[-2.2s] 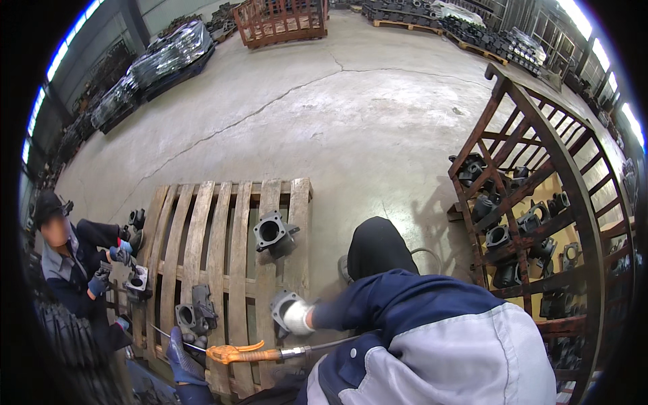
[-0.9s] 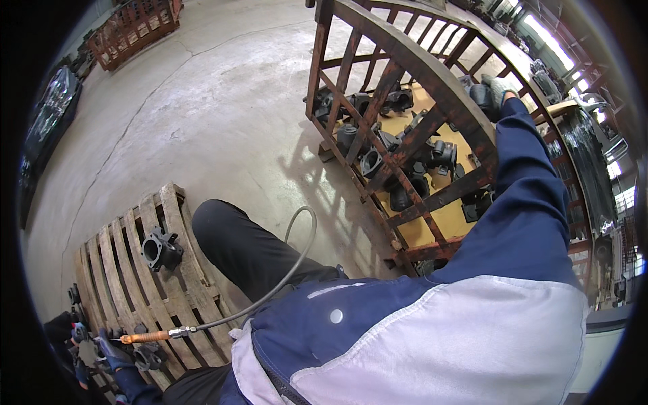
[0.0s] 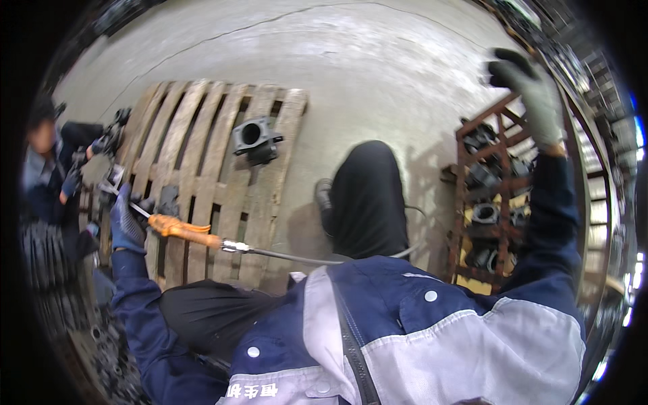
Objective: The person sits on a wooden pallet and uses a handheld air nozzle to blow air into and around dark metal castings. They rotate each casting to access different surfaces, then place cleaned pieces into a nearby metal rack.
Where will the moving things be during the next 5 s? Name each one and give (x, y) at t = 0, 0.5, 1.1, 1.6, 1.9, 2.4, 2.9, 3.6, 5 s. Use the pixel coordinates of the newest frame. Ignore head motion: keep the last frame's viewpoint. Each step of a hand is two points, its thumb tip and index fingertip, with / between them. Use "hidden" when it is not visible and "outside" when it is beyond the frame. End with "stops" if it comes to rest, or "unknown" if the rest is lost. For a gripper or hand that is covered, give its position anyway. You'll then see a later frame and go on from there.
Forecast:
orange air blow gun: (180, 229) (173, 268) (185, 235) (169, 216) (162, 207) (161, 222) (177, 242) (185, 228) (192, 113)
dark metal casting: (256, 140) (260, 137) (425, 59) (599, 261) (541, 269) (514, 274) hidden hidden hidden
left hand: (124, 187)/(130, 191) (108, 227)/(116, 241) (117, 177)/(122, 192) unknown
right hand: (506, 69)/(497, 57) (250, 149)/(254, 148) (441, 33)/(418, 18) (618, 239)/(622, 256) (570, 256)/(574, 264) (616, 220)/(619, 228) (242, 227)/(232, 206) (195, 253)/(189, 238) (191, 94)/(177, 133)

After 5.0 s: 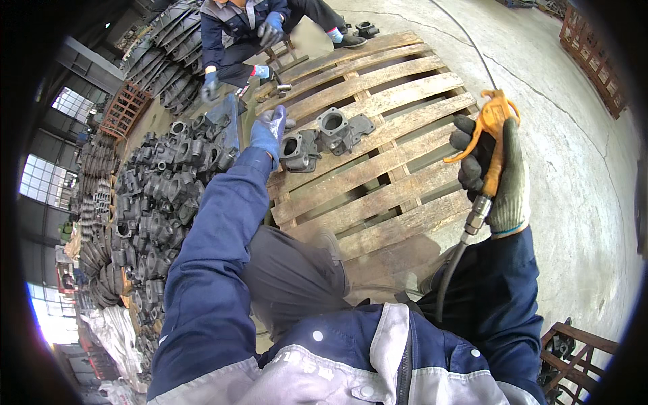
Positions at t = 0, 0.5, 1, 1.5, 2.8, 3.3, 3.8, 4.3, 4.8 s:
orange air blow gun: (493, 127) (450, 128) (439, 117) (446, 122) (424, 218) (421, 212) (417, 210) stops
dark metal casting: (342, 132) (342, 132) (345, 129) (348, 150) (347, 155) stops
left hand: (283, 107)/(287, 115) (322, 136)/(314, 128) (338, 140)/(330, 135) (347, 161)/(335, 159) (305, 144)/(303, 143) (302, 155)/(299, 156) stops
right hand: (511, 118)/(462, 120) (454, 128)/(429, 145) (435, 116)/(425, 137) (449, 116)/(433, 140) (435, 201)/(417, 212) (431, 198)/(412, 210) (427, 196)/(407, 203) (427, 194)/(407, 206) (425, 194)/(407, 208)

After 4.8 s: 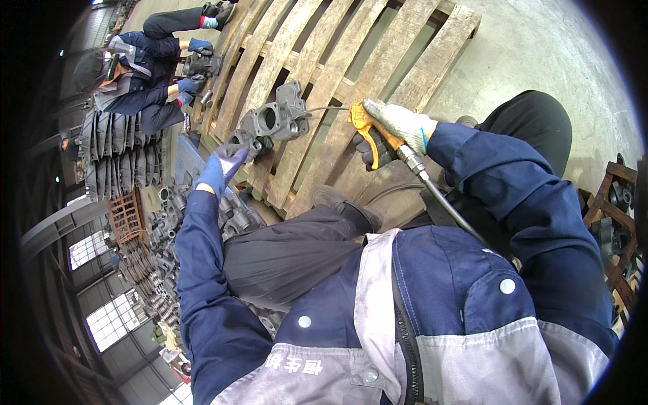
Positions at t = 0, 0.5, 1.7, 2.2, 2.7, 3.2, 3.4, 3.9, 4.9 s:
orange air blow gun: (366, 120) (365, 123) (332, 27) (333, 33) (354, 36) (372, 53) (393, 60) (406, 77) (387, 74)
dark metal casting: (280, 114) (280, 114) (283, 117) (280, 118) (279, 140) (284, 134) stops
left hand: (245, 151)/(247, 150) (250, 154)/(251, 153) (268, 124)/(290, 143) (276, 125)/(283, 124) (268, 139)/(270, 145) (277, 125)/(271, 132) (278, 125)/(270, 131) (268, 122)/(268, 127) (275, 125)/(267, 136)
right hand: (364, 101)/(358, 127) (364, 103)/(353, 123) (335, 4)/(330, 37) (337, 11)/(329, 46) (357, 13)/(350, 48) (376, 31)/(369, 65) (393, 38)/(386, 69) (412, 54)/(403, 85) (387, 50)/(382, 82)

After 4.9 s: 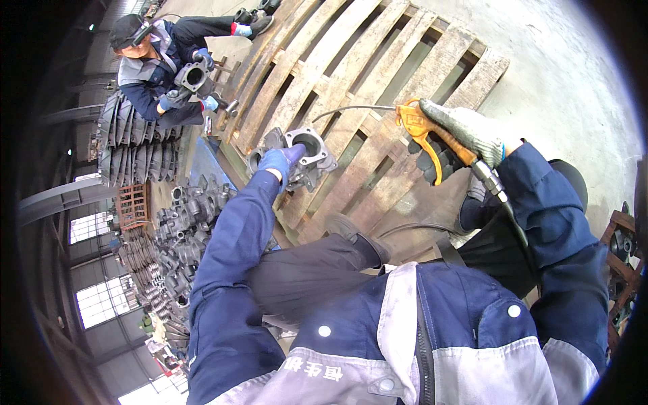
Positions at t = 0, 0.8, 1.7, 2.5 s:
orange air blow gun: (419, 124) (404, 130) (406, 130) (411, 121)
left hand: (300, 149)/(290, 158) (303, 153)/(293, 140) (305, 143)/(296, 141) (313, 140)/(303, 140)
right hand: (423, 100)/(413, 130) (403, 108)/(400, 145) (405, 109)/(398, 142) (413, 98)/(403, 135)

